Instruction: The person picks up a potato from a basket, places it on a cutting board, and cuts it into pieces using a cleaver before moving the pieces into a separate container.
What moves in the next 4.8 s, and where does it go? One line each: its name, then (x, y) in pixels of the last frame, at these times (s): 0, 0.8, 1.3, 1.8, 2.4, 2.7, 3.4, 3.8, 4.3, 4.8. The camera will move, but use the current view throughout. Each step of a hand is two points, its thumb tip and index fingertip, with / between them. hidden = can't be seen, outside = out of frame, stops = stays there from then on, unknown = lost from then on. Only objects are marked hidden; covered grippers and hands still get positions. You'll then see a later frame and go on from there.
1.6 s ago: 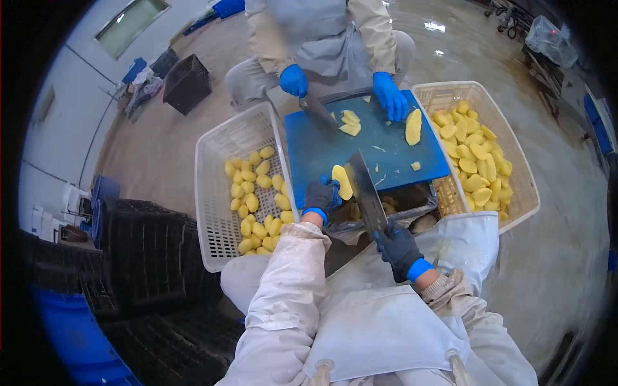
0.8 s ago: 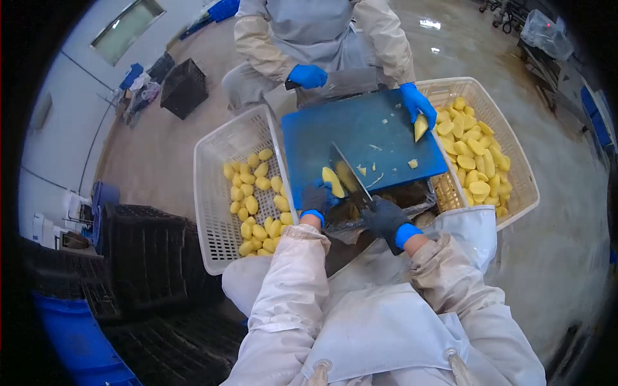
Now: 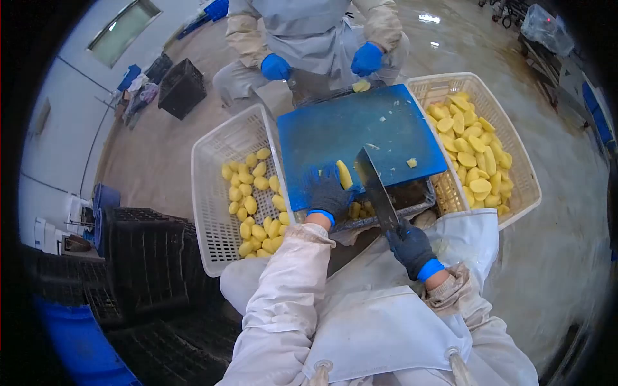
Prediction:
steel cleaver: (378, 193) (389, 185) (379, 196) (354, 200) (351, 194) (357, 193) (358, 190) (358, 192) (358, 194) (349, 191)
peeled potato half: (331, 164) (348, 123) hidden hidden hidden hidden hidden hidden hidden hidden
peeled potato half: (344, 175) (346, 147) hidden hidden hidden hidden hidden hidden hidden hidden
left hand: (352, 188)/(337, 163) (351, 138)/(352, 123) (228, 181)/(229, 168) (225, 237)/(225, 227) (242, 249)/(238, 234) (254, 238)/(249, 227) (272, 255)/(272, 252) (275, 212)/(273, 201) (270, 216)/(269, 213) (254, 199)/(255, 190)
right hand: (389, 231)/(393, 226) (390, 225)/(391, 227) (387, 229)/(388, 229) (364, 238)/(368, 238) (361, 231)/(363, 224) (365, 230)/(368, 223) (365, 229)/(366, 222) (365, 231)/(366, 224) (365, 230)/(365, 224) (357, 226)/(358, 222)

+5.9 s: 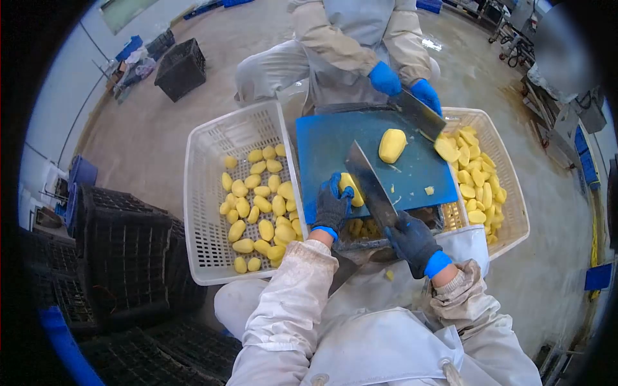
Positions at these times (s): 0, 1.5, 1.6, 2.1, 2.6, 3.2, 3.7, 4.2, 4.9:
steel cleaver: (372, 188) (372, 279) (382, 285) (358, 273) (353, 273) (345, 266) (349, 270) (349, 278) (347, 277)
peeled potato: (351, 189) (374, 183) (429, 182) hidden hidden hidden hidden hidden hidden
left hand: (350, 190)/(338, 175) (380, 180)/(365, 171) (425, 178)/(413, 167) (349, 191)/(354, 173) (223, 234)/(222, 225) (234, 233)/(229, 226) (253, 245)/(245, 237) (248, 254)/(240, 244) (241, 206)/(245, 198)
right hand: (387, 228)/(390, 222) (389, 298)/(391, 289) (387, 297)/(389, 288) (382, 299)/(384, 290) (377, 303)/(378, 288) (366, 288)/(370, 285) (368, 288)/(371, 284) (380, 295)/(381, 293) (380, 290)/(380, 285)

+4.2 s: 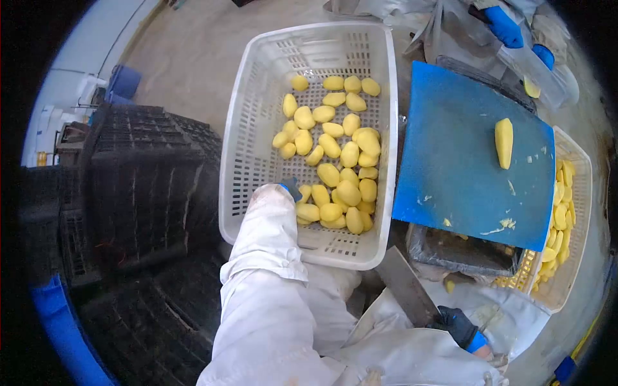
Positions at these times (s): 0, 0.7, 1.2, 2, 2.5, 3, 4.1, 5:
steel cleaver: (408, 289) (405, 288) (498, 264) (463, 183) (470, 293) (470, 327) (416, 282) (417, 280)
peeled potato: hidden (307, 158) (459, 189) (457, 187) (467, 186) (553, 240) hidden hidden
left hand: (295, 198)/(289, 182) (304, 151)/(312, 140) (457, 185)/(457, 159) (446, 177)/(442, 163) (443, 178)/(441, 167) (535, 229)/(542, 214) (353, 218)/(365, 200) (302, 204)/(308, 188)
right hand: (429, 326)/(431, 322) (432, 319)/(434, 313) (480, 320)/(479, 315) (455, 241)/(461, 231) (462, 342)/(473, 327) (465, 350)/(471, 339) (441, 314)/(449, 303) (443, 310)/(447, 299)

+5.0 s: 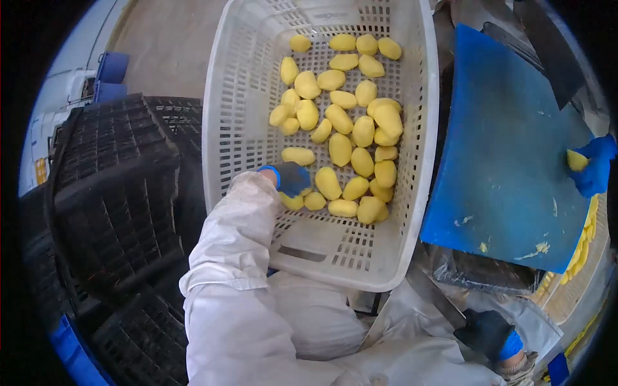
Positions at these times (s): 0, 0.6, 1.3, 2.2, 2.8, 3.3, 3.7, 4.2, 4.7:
steel cleaver: (436, 297) (444, 307) (531, 316) (537, 277) (499, 324) (475, 347) (491, 340) (507, 329) (502, 288)
peeled potato: hidden hidden (507, 220) (502, 233) (485, 228) (475, 208) (485, 224) (493, 230) (494, 233)
left hand: (307, 192)/(314, 171) (339, 208)/(327, 178) (520, 225)/(499, 188) (513, 232)/(498, 198) (482, 245)/(481, 223) (470, 225)/(471, 196) (480, 242)/(486, 211) (476, 252)/(487, 217) (481, 257)/(486, 224)
right hand: (458, 336)/(464, 322) (463, 343)/(471, 328) (504, 352)/(506, 344) (506, 324)/(506, 306) (470, 365)/(484, 348) (463, 381)/(471, 367) (470, 377)/(481, 361) (480, 366)/(492, 352) (477, 335)/(484, 321)

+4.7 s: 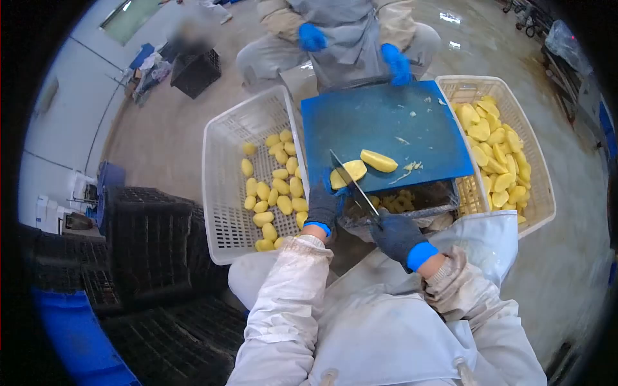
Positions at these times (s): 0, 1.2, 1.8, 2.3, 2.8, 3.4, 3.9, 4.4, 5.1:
steel cleaver: (354, 185) (433, 196) (417, 195) (416, 189) (411, 177) (386, 189) (435, 189) (423, 193) (412, 166)
peeled potato: (348, 174) (376, 170) (387, 171) (385, 171) (385, 170) (383, 166) (395, 164) stops
left hand: (346, 187)/(333, 170) (385, 154)/(382, 132) (382, 184)/(377, 166) (380, 184)/(375, 162) (373, 182)/(367, 164) (373, 182)/(368, 173) (395, 172)/(390, 144) (384, 166)/(377, 161) (387, 169)/(375, 156)
right hand: (376, 228)/(383, 223) (430, 231)/(429, 233) (420, 239)/(421, 234) (422, 228)/(424, 226) (422, 222)/(426, 219) (405, 233)/(408, 230) (435, 235)/(437, 234) (429, 236)/(430, 233) (421, 211)/(424, 211)

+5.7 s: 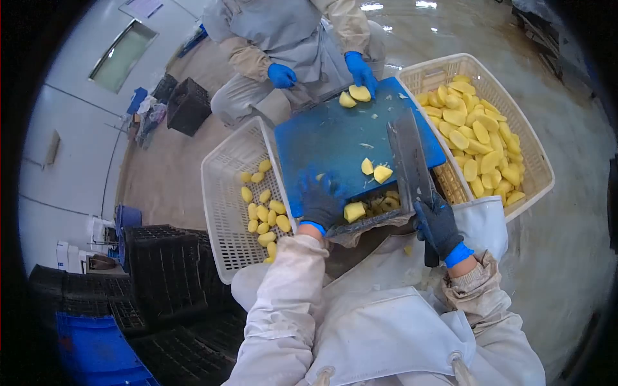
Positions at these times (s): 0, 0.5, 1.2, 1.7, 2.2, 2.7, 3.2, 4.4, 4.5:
steel cleaver: (411, 167) (427, 153) (418, 178) (403, 176) (395, 173) (374, 179) (356, 180) (353, 188) (350, 185)
peeled potato: (354, 210) (385, 234) (385, 234) (372, 225) (359, 217) (347, 209) hidden hidden hidden
peeled potato: hidden hidden hidden hidden hidden hidden hidden (279, 180) (303, 181)
left hand: (343, 193)/(332, 174) (387, 175)/(369, 153) (413, 111)/(435, 91) (377, 243)/(378, 233) (341, 250)/(345, 243) (334, 228)/(330, 202) (244, 251)/(242, 242) (286, 190)/(278, 165) (311, 183)/(297, 161)
right hand: (417, 203)/(417, 200) (424, 200)/(425, 195) (417, 202)/(416, 210) (412, 204)/(413, 206) (406, 202)/(407, 202) (389, 207)/(388, 207) (368, 206)/(371, 209) (361, 221)/(365, 219) (356, 223)/(361, 221)

